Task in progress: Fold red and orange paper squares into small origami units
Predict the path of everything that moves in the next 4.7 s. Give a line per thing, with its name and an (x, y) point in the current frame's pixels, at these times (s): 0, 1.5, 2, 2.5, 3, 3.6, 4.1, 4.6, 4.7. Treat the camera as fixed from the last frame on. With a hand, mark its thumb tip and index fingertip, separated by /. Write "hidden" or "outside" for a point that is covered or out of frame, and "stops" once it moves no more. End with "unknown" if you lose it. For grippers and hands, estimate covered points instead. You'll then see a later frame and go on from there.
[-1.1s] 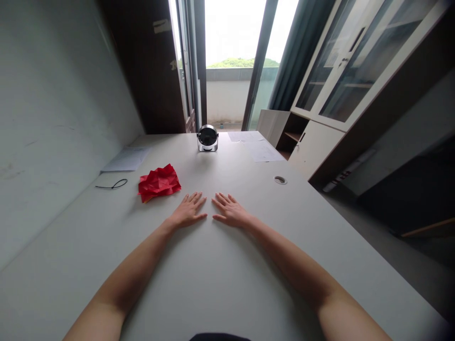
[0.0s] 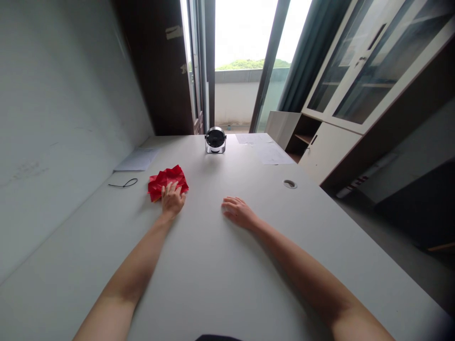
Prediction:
red paper square: (168, 180) (222, 202) (220, 204) (220, 204) (222, 202) (225, 203) (222, 200) stops
left hand: (184, 193)/(184, 188) (215, 207)/(218, 192) (211, 204)/(212, 192) (205, 199)/(206, 199) (208, 196)/(206, 197) (218, 210)/(222, 203) (217, 209)/(217, 198) (212, 204)/(212, 193) (210, 202)/(207, 190)
right hand: (226, 213)/(222, 207) (227, 211)/(223, 198) (225, 211)/(225, 197) (234, 202)/(232, 203) (238, 196)/(237, 194) (234, 201)/(230, 194) (226, 208)/(225, 197) stops

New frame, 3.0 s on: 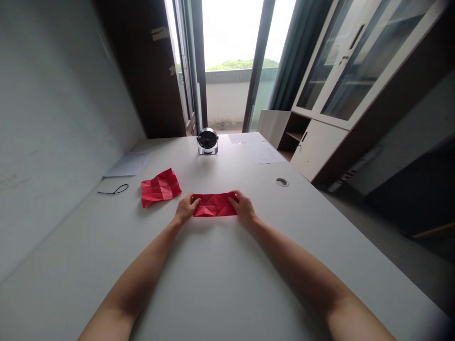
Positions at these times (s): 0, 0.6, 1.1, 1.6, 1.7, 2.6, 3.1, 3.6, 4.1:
red paper square: (215, 205) (218, 205) (215, 203) (214, 203) (214, 203) (219, 202) (219, 202) (218, 211) (220, 216)
left hand: (200, 200)/(199, 201) (212, 213)/(216, 205) (211, 212)/(210, 200) (205, 207)/(205, 196) (204, 205)/(200, 193) (213, 216)/(217, 204) (215, 219)/(218, 204) (208, 208)/(206, 208) (210, 214)/(209, 207)
right hand: (231, 198)/(230, 195) (227, 203)/(223, 196) (219, 211)/(218, 199) (220, 209)/(217, 199) (220, 209)/(218, 199) (223, 203)/(219, 200) (222, 207)/(219, 199) (227, 204)/(226, 197) (225, 207)/(224, 205)

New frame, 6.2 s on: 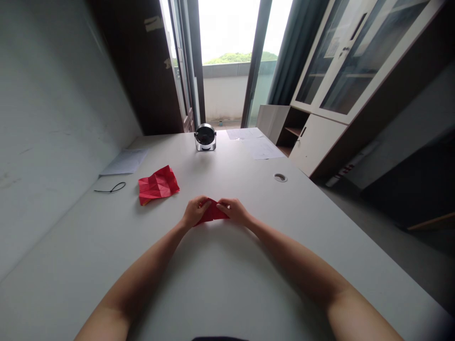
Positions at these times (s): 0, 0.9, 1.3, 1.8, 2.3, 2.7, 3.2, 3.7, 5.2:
red paper square: (213, 211) (208, 209) (206, 207) (209, 202) (211, 198) (213, 200) (220, 206) (218, 213) (210, 214)
left hand: (211, 202)/(212, 205) (204, 197)/(205, 200) (202, 196)/(202, 198) (199, 193)/(199, 198) (201, 194)/(201, 197) (203, 195)/(204, 199) (209, 199)/(210, 203) (209, 200)/(210, 204) (205, 199)/(206, 203)
right hand: (219, 206)/(218, 209) (220, 203)/(219, 206) (221, 201)/(224, 207) (231, 190)/(230, 196) (220, 200)/(215, 200) (219, 202)/(217, 200) (219, 204)/(221, 206) (221, 206)/(217, 204) (217, 205)/(219, 209)

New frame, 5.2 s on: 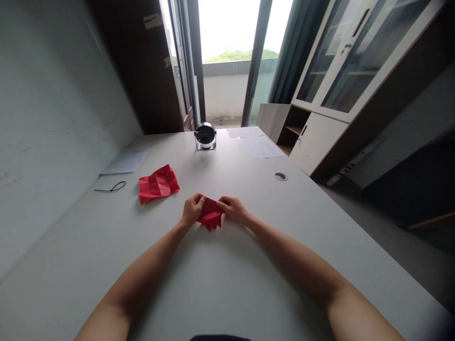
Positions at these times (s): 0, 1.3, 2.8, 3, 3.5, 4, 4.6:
red paper square: (210, 213) (209, 212) (211, 210) (212, 210) (216, 201) (214, 194) (213, 204)
right hand: (218, 204)/(219, 208) (215, 210)/(214, 211) (221, 199)/(224, 206) (223, 196)/(225, 203) (231, 190)/(226, 195) (222, 200)/(218, 193) (222, 200)/(217, 201)

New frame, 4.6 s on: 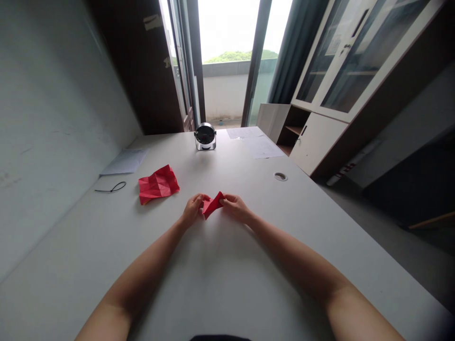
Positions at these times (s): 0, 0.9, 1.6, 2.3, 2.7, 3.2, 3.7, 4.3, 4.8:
red paper square: (213, 205) (215, 195) (215, 201) (210, 204) (212, 205) (216, 206) stops
left hand: (203, 195)/(209, 200) (206, 196)/(207, 191) (213, 204)/(214, 198) (207, 198)/(207, 200) (210, 200)/(209, 199) (211, 202)/(213, 203) stops
right hand: (222, 200)/(217, 201) (224, 196)/(224, 198) (220, 201)/(221, 202) (223, 196)/(226, 203) (218, 203)/(222, 206) (226, 194)/(225, 202) (223, 197)/(225, 206) (221, 199)/(224, 209) (228, 193)/(228, 205)

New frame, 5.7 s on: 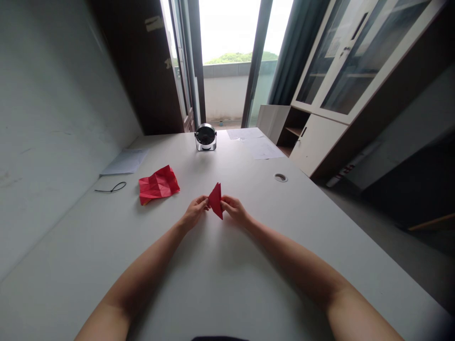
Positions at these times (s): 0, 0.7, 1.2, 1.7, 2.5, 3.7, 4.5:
red paper square: (215, 201) (219, 209) (220, 208) (219, 209) (214, 206) (216, 206) (221, 210)
left hand: (210, 200)/(212, 202) (213, 201)/(215, 205) (213, 202)/(215, 206) (212, 201)/(212, 204) (210, 201)/(210, 205) (213, 204)/(213, 209) (216, 208)/(215, 214)

